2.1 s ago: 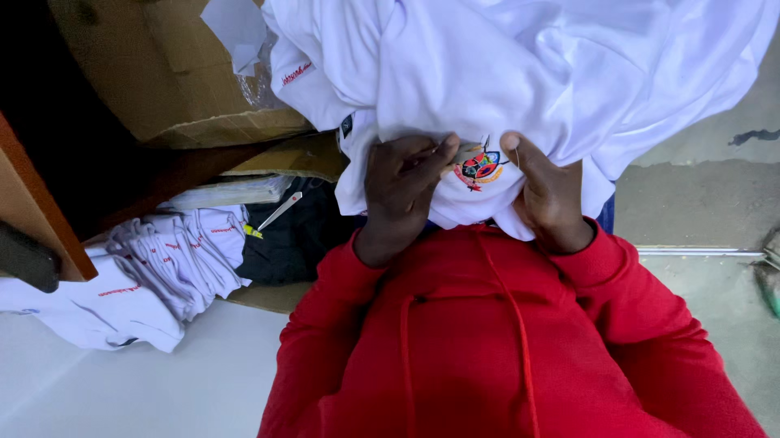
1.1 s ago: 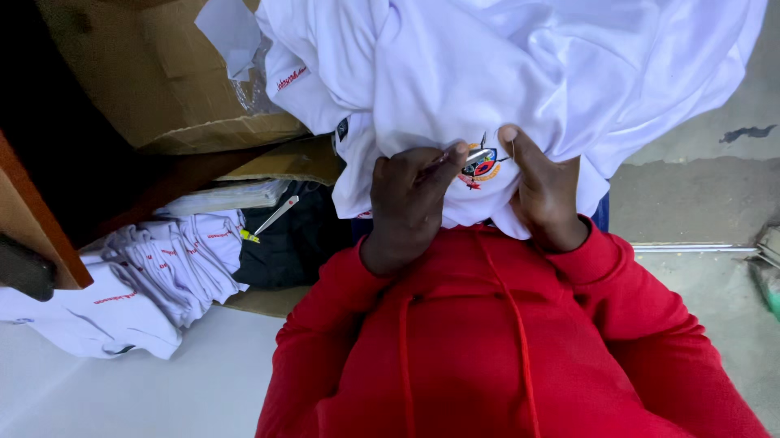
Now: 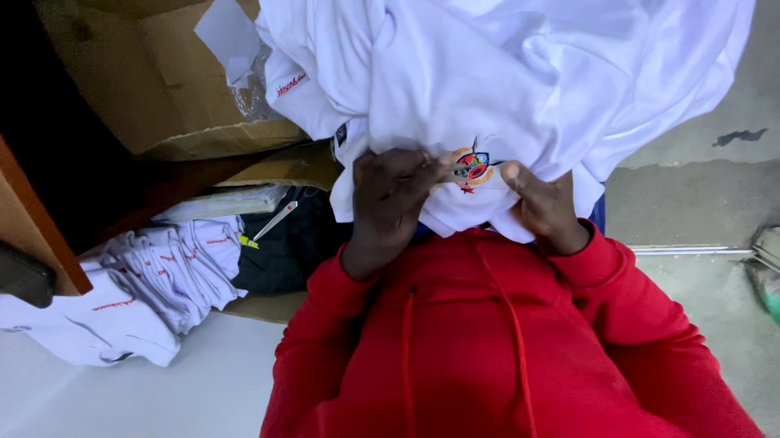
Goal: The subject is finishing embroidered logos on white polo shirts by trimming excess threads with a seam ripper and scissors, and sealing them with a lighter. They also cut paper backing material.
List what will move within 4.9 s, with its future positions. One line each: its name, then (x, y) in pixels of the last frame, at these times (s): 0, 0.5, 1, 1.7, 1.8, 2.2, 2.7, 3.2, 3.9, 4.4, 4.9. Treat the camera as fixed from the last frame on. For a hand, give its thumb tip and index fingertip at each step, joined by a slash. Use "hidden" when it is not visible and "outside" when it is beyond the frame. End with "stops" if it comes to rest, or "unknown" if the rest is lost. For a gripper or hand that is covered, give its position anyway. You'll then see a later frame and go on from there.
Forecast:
small metal thread snips with pink handle: (446, 169) (453, 165) (460, 162) (456, 156) (454, 159) (475, 160) (455, 162) (449, 175) (459, 169) stops
left hand: (430, 180)/(452, 158) (438, 175)/(477, 162) (449, 173)/(475, 153) (444, 162)/(469, 156) (448, 166)/(469, 154) (467, 174)/(489, 151) (450, 174)/(455, 140) (440, 180)/(464, 161) (449, 173)/(469, 166) (449, 178)/(473, 162) (452, 180)/(473, 159)
right hand: (504, 161)/(513, 129) (519, 133)/(529, 106) (512, 130)/(531, 96) (514, 129)/(531, 97) (512, 134)/(532, 102) (518, 136)/(534, 101) (511, 173)/(507, 125) (512, 139)/(529, 105) (508, 139)/(522, 106) (508, 147)/(531, 112) (503, 146)/(523, 115)

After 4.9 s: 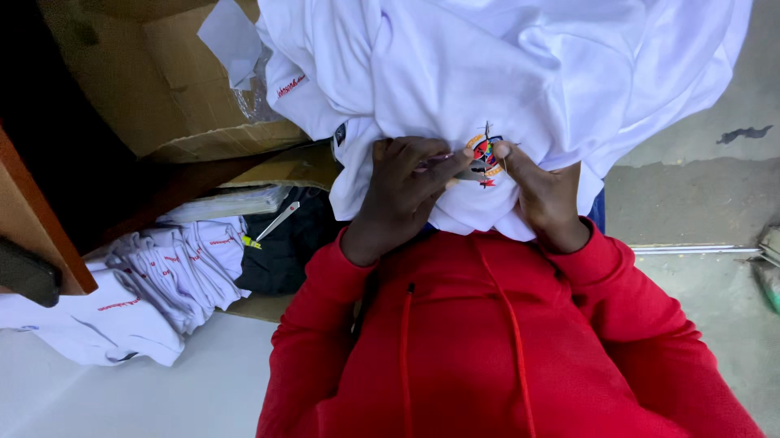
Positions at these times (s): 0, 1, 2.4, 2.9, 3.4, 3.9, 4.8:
small metal thread snips with pink handle: (456, 168) (461, 169) (470, 181) (464, 176) stops
left hand: (449, 178)/(469, 158) (447, 176)/(467, 149) (468, 196)/(472, 169) (456, 188)/(468, 157) stops
right hand: (500, 145)/(519, 113) (498, 148)/(512, 115) (510, 135)/(527, 97) (519, 133)/(533, 95) (512, 130)/(527, 93) (510, 138)/(527, 100) (513, 136)/(530, 99)

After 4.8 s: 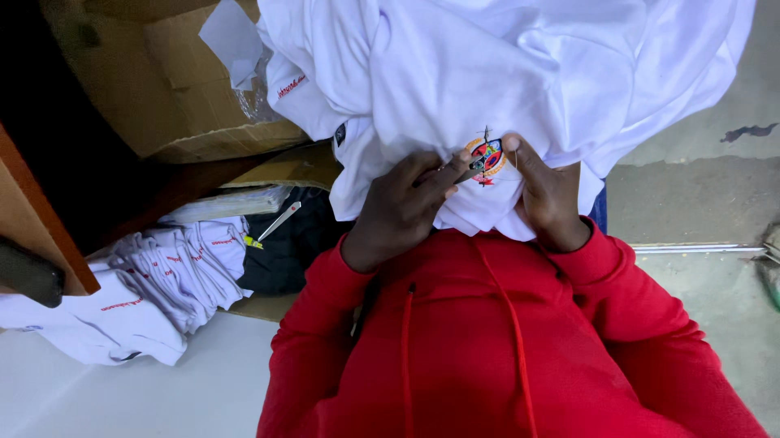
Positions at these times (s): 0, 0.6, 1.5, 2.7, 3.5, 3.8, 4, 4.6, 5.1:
small metal thread snips with pink handle: (462, 170) (461, 172) (464, 176) (469, 177) (471, 173) (470, 170) (467, 170) (457, 175) (372, 192)
left hand: (452, 186)/(470, 156) (453, 184)/(476, 153) (456, 189)/(475, 163) (460, 192)/(473, 160) (455, 190)/(480, 170) (448, 186)/(475, 161) (451, 185)/(471, 160) (454, 187)/(460, 152) (393, 157)/(363, 104)
right hand: (513, 136)/(530, 98) (506, 141)/(521, 109) (508, 140)/(525, 104) (511, 136)/(528, 103) (508, 139)/(526, 106) (505, 139)/(527, 103) (504, 141)/(525, 104) (507, 145)/(526, 110) (545, 165)/(532, 137)

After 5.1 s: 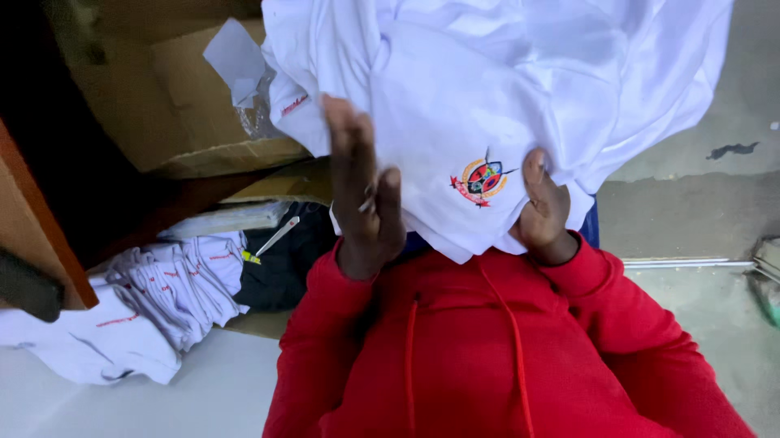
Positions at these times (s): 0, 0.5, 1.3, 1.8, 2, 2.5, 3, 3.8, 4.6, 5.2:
small metal thread snips with pink handle: (369, 202) (425, 154) (435, 173) (449, 158) (454, 160) (451, 200) (446, 197) (451, 188) (445, 189) (458, 200)
left hand: (389, 169)/(361, 118) (454, 189)/(424, 119) (425, 174)/(448, 161) (440, 168)/(449, 141) (445, 168)/(453, 141) (447, 215)/(448, 187) (446, 208)/(445, 179) (452, 202)/(451, 179) (448, 199)/(444, 178) (456, 216)/(455, 187)
right hand: (536, 174)/(523, 147) (547, 145)/(517, 128) (532, 134)/(495, 126) (505, 171)/(502, 143) (504, 172)/(499, 146) (538, 150)/(514, 140) (540, 142)/(512, 128) (533, 143)/(521, 114) (514, 145)/(512, 116) (508, 143)/(529, 109)

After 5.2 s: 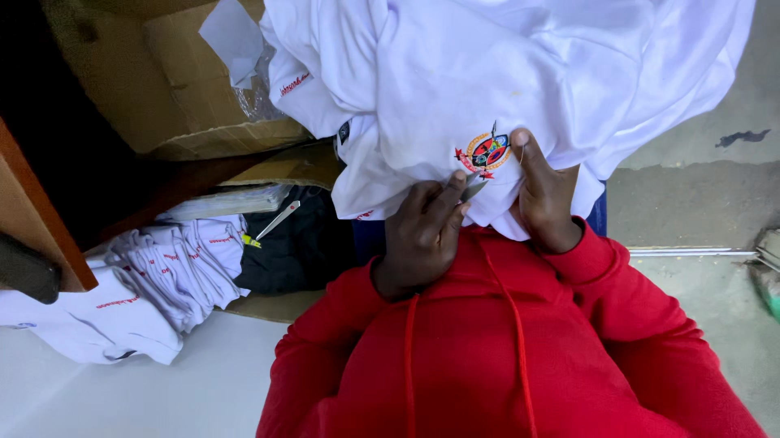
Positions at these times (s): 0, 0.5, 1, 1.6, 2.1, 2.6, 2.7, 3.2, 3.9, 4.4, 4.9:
small metal thread snips with pink handle: (468, 189) (463, 184) (464, 184) (461, 180) (456, 181) (455, 186) (462, 185) (465, 185) (468, 191) (446, 157) (461, 170)
left hand: (465, 205)/(465, 176) (463, 201)/(461, 168) (460, 196)/(460, 172) (459, 189)/(463, 167) (454, 194)/(459, 166) (450, 197)/(462, 170) (454, 195)/(466, 173) (445, 190)/(472, 179) (481, 193)/(476, 161) (467, 187)/(442, 116) (448, 186)/(464, 158)
right hand: (521, 130)/(544, 95) (500, 137)/(533, 98) (507, 140)/(532, 109) (506, 137)/(538, 100) (507, 138)/(534, 103) (510, 143)/(531, 111) (508, 142)/(530, 109) (508, 142)/(528, 111) (496, 158)/(502, 136) (493, 152)/(507, 119) (504, 152)/(516, 121)

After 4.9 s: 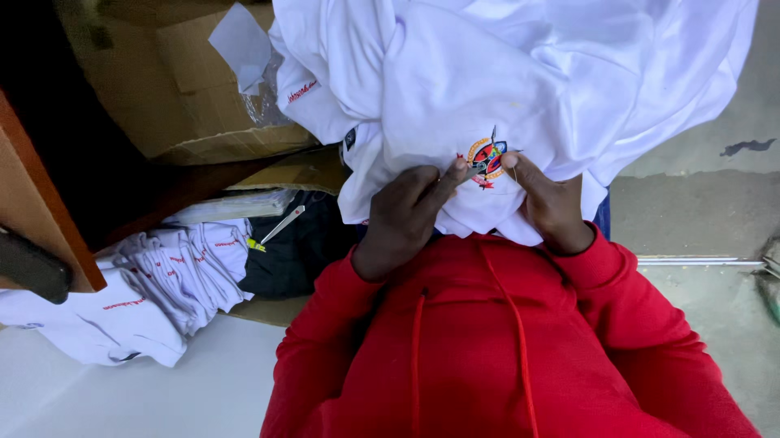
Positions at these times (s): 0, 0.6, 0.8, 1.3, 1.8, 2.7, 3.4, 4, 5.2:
white polo shirt with embroidered crest: (503, 97) (500, 86) (504, 75) (510, 70) (511, 69) (508, 77) (501, 83) (501, 87) (507, 83)
small metal thread snips with pink handle: (463, 175) (426, 296) (367, 150) (472, 180) (454, 140) (454, 153) (433, 149) (444, 152) (446, 158)
left hand: (451, 191)/(466, 163) (453, 332)/(513, 340) (379, 118)/(337, 64) (487, 159)/(502, 126) (458, 156)/(449, 101) (448, 167)/(461, 139) (430, 153)/(460, 145) (433, 161)/(459, 146) (445, 163)/(462, 147)
right hand: (506, 158)/(518, 128) (504, 155)/(503, 137) (527, 93)/(504, 90) (522, 100)/(506, 70) (500, 165)/(494, 117) (481, 124)/(492, 98) (483, 125)/(495, 99) (477, 133)/(487, 103) (487, 125)/(490, 89)

